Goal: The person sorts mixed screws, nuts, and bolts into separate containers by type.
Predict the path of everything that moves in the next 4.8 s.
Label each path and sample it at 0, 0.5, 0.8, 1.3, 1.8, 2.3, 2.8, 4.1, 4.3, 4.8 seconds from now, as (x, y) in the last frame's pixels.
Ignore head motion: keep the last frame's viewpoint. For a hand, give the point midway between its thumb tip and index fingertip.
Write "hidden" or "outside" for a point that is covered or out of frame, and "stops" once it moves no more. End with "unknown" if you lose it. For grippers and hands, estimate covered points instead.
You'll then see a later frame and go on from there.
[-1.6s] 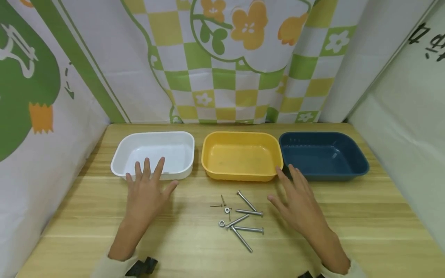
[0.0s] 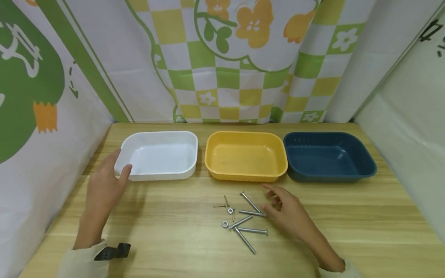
long silver bolt: (250, 202) (250, 202) (250, 202) (250, 202) (250, 202) (248, 200) (247, 198) (221, 183) (218, 180) (204, 166)
right hand: (264, 194) (262, 193) (259, 191) (253, 195) (252, 200) (252, 201) (253, 200) (230, 186) (226, 182) (212, 167)

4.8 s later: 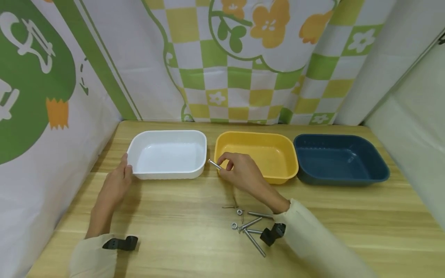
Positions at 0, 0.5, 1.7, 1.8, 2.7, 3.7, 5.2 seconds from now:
long silver bolt: (217, 166) (201, 157) (180, 159) (179, 161) (181, 167) stops
right hand: (222, 167) (209, 159) (188, 161) (188, 162) (190, 154) (206, 154) (248, 177)

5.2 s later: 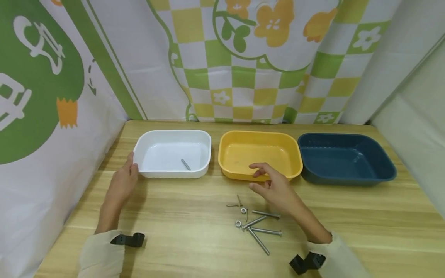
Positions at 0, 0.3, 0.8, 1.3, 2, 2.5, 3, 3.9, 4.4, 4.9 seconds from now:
long silver bolt: (266, 214) (266, 214) (266, 214) (266, 214) (266, 214) (266, 214) (265, 212) (261, 201) (245, 195) (235, 186)
right hand: (252, 176) (256, 180) (269, 196) (272, 199) (270, 207) (268, 207) (268, 211) (262, 201) (248, 195) (238, 187)

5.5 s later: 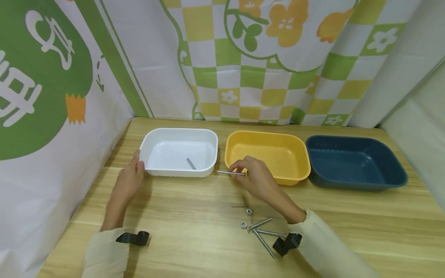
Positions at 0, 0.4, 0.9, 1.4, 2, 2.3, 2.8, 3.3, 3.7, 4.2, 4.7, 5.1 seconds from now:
long silver bolt: (232, 173) (228, 169) (218, 163) (205, 159) (196, 162) (194, 164) (203, 158) stops
right hand: (234, 174) (230, 170) (220, 164) (210, 160) (202, 163) (201, 164) (204, 161) (212, 160) (219, 165) (232, 174) (257, 185) (263, 190)

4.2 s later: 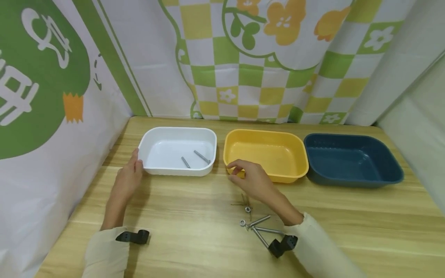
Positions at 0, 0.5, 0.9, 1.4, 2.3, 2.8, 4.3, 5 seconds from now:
long silver bolt: (259, 221) (259, 221) (259, 221) (259, 221) (259, 221) (258, 220) (234, 191) (214, 161)
right hand: (231, 172) (255, 183) (261, 188) (270, 196) (261, 213) (261, 218) (240, 190) (220, 162)

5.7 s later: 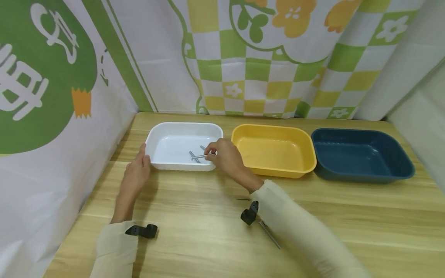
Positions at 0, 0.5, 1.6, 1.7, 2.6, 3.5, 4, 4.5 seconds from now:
right hand: (209, 157) (211, 151) (272, 169) (276, 172) (291, 204) (281, 223) stops

